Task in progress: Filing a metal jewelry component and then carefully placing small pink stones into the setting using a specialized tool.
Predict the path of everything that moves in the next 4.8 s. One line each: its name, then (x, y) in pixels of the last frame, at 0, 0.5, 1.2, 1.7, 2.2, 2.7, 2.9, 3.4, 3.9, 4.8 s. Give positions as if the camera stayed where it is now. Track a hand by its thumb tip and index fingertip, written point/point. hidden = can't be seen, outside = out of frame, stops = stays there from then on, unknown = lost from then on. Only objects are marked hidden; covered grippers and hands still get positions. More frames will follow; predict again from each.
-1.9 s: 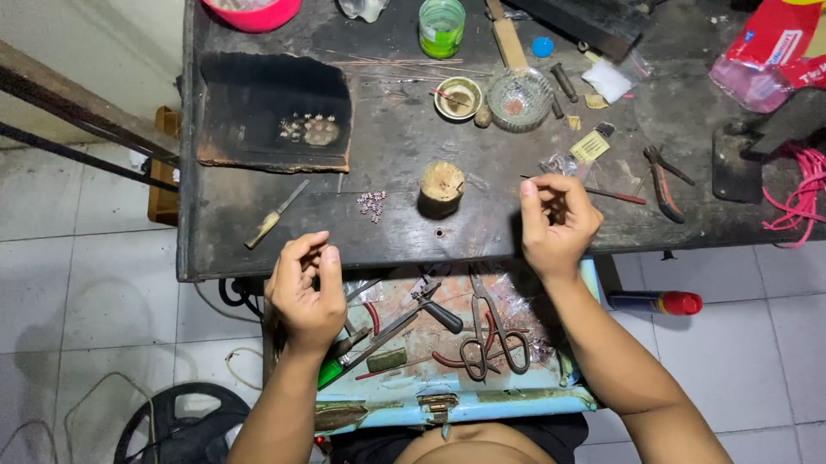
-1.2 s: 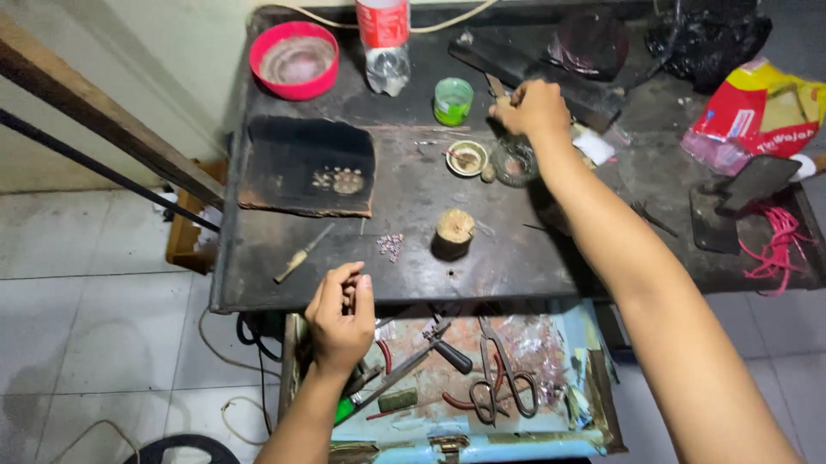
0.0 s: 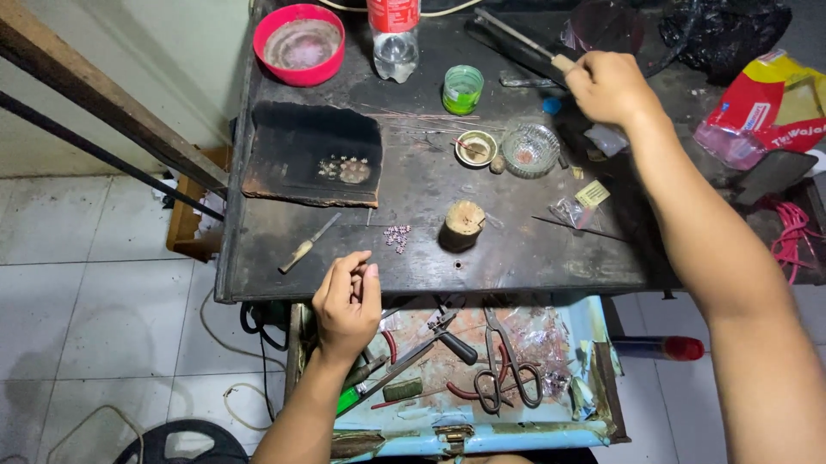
flat metal file with wooden handle: (538, 49) (488, 194) (526, 334) (494, 301) (491, 271) (500, 281) (499, 322) (497, 334) stops
small dark green block: (403, 389) (403, 389) (412, 386) (425, 354) (499, 297) (487, 286) (456, 284) (467, 300) (447, 284) (464, 293)
left hand: (369, 268)/(369, 257) (406, 284)/(407, 275) (400, 395)/(400, 382) (430, 366)/(419, 356) (485, 309)/(504, 299) (477, 298)/(492, 287) (427, 297)/(454, 283) (455, 308)/(474, 294) (424, 292)/(452, 274) (454, 303)/(471, 283)
right hand: (573, 67)/(576, 84) (568, 282)/(534, 274) (584, 397)/(568, 371) (544, 375)/(538, 333) (513, 341)/(511, 306) (521, 355)/(517, 321) (528, 391)/(522, 367) (525, 388)/(515, 363) (528, 389)/(515, 360) (534, 391)/(524, 357)

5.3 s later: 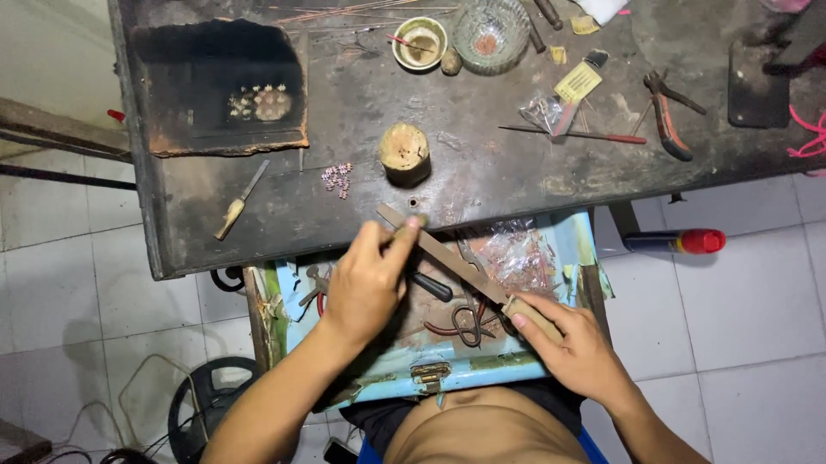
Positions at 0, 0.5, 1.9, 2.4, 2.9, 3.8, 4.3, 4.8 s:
flat metal file with wooden handle: (471, 275) (467, 268) (469, 281) (462, 274) (274, 258) (294, 245) (303, 240) (294, 185)
small dark green block: (407, 226) (488, 303) (414, 253) (411, 286) (409, 320) stops
left hand: (400, 245)/(413, 215) (471, 318)/(496, 300) (378, 269)/(417, 241) (416, 327)/(412, 287) (288, 293)/(285, 254) (272, 275)/(282, 254) (280, 266)/(291, 250) (280, 203)/(295, 187)
right hand: (516, 319)/(511, 293) (514, 312)/(509, 292) (509, 330)/(509, 297) (517, 330)/(506, 296) (399, 343)/(387, 312) (446, 218)/(440, 220) (448, 215)/(442, 219) (395, 209)/(389, 205)

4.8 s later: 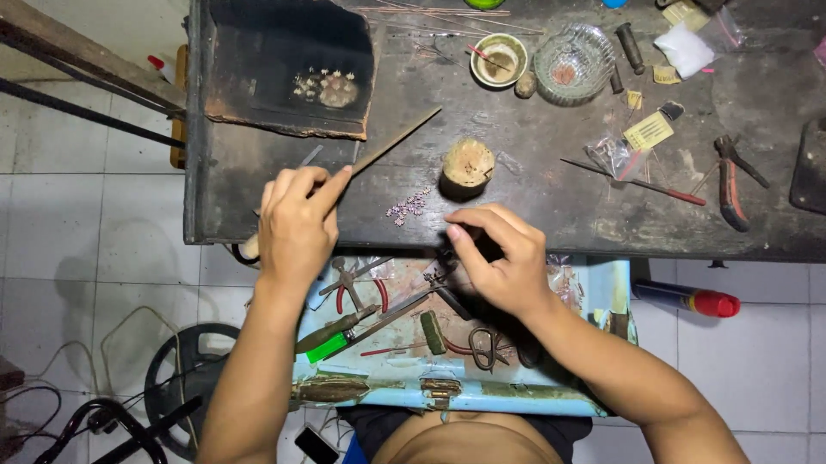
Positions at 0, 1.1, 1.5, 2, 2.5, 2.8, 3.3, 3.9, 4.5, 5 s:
rusty metal shears with loop handles: (493, 329) (493, 329) (499, 317) (422, 365) (254, 261) (304, 203) (325, 202) (373, 203) (400, 224) (446, 249)
tiny metal jewelry setting: hidden hidden hidden hidden hidden hidden (457, 217) (454, 226) (461, 229) (501, 207)
left hand: (328, 191)/(347, 179) (494, 368)/(496, 362) (501, 356)/(512, 352) (413, 388)/(412, 393) (344, 305)/(350, 279) (370, 248)/(354, 192) (370, 237)/(339, 193) (392, 246)/(376, 231) (410, 265)/(401, 240) (430, 286)/(425, 260)
right hand: (451, 224)/(446, 219) (449, 233)/(450, 218) (456, 228)/(454, 220) (455, 226)/(438, 198) (446, 224)/(438, 195) (451, 221)/(443, 203) (465, 239)/(454, 225) (454, 235)/(456, 226) (462, 238)/(463, 231) (503, 212)/(511, 205)

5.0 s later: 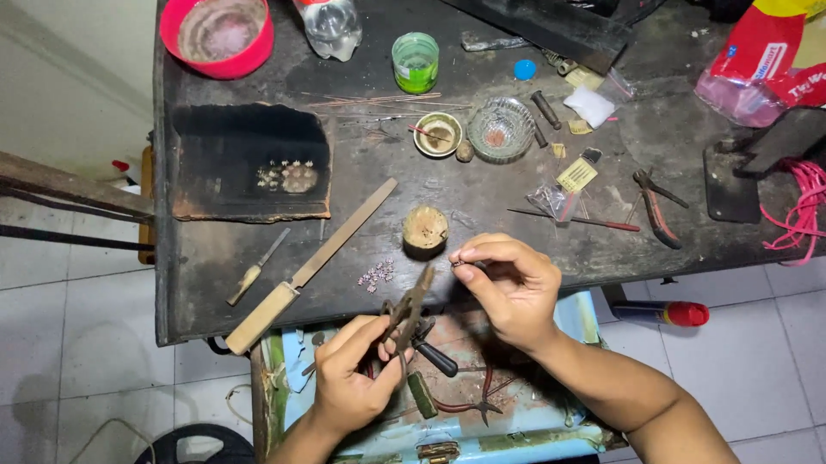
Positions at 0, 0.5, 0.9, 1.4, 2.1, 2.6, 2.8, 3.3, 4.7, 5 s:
rusty metal shears with loop handles: (408, 313) (424, 309) (424, 307) (421, 307) (422, 312) stops
left hand: (407, 346)/(398, 322) (403, 348)/(403, 328) (403, 348)/(404, 330) (407, 349)/(409, 335) (411, 353)/(421, 336) (413, 353)/(416, 346) (412, 353)/(411, 349) (405, 350)/(409, 333) (411, 354)/(416, 349) (414, 356)/(414, 353)

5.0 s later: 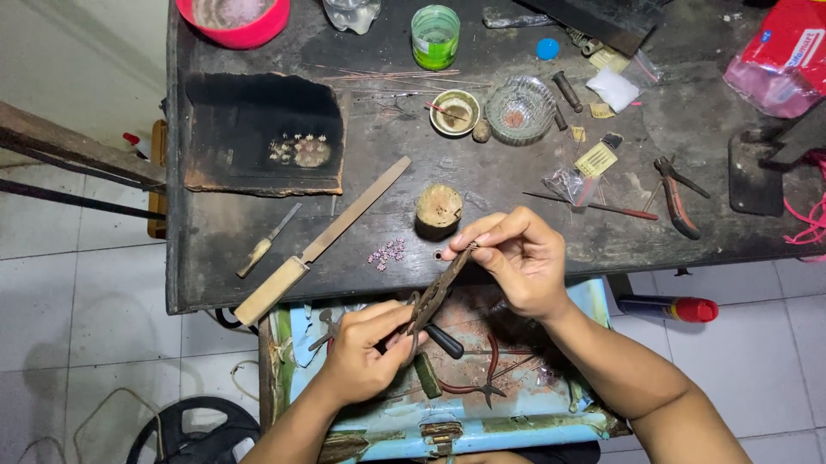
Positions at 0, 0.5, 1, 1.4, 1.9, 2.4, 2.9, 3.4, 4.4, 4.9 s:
left hand: (423, 333)/(424, 330) (420, 334)/(421, 322) (405, 325)/(406, 327) (406, 324)/(411, 322) (416, 325)/(414, 332) (418, 329)/(424, 321) (418, 326)/(421, 312) (418, 327)/(418, 326) (418, 334)/(417, 328) (417, 332)/(415, 321)
right hand: (478, 250)/(487, 246) (477, 253)/(484, 249) (472, 246)/(480, 242) (468, 247)/(474, 243) (467, 246)/(479, 246) (470, 248)/(484, 248) (469, 251)/(481, 250) (466, 250)/(478, 250) (481, 243)/(474, 233) (480, 245)/(478, 227)

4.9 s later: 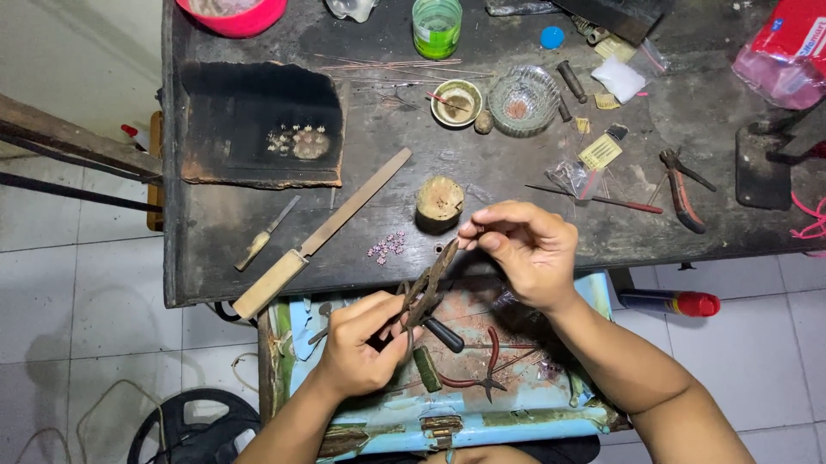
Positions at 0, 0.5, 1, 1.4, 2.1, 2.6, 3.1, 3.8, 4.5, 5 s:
right hand: (482, 238)/(480, 220) (489, 232)/(494, 212) (481, 236)/(484, 231) (477, 240)/(489, 231) (474, 238)/(478, 232) (472, 237)/(476, 234) (471, 236)/(475, 234) (465, 240)/(473, 225) (468, 239)/(475, 234) (466, 243)/(472, 238)

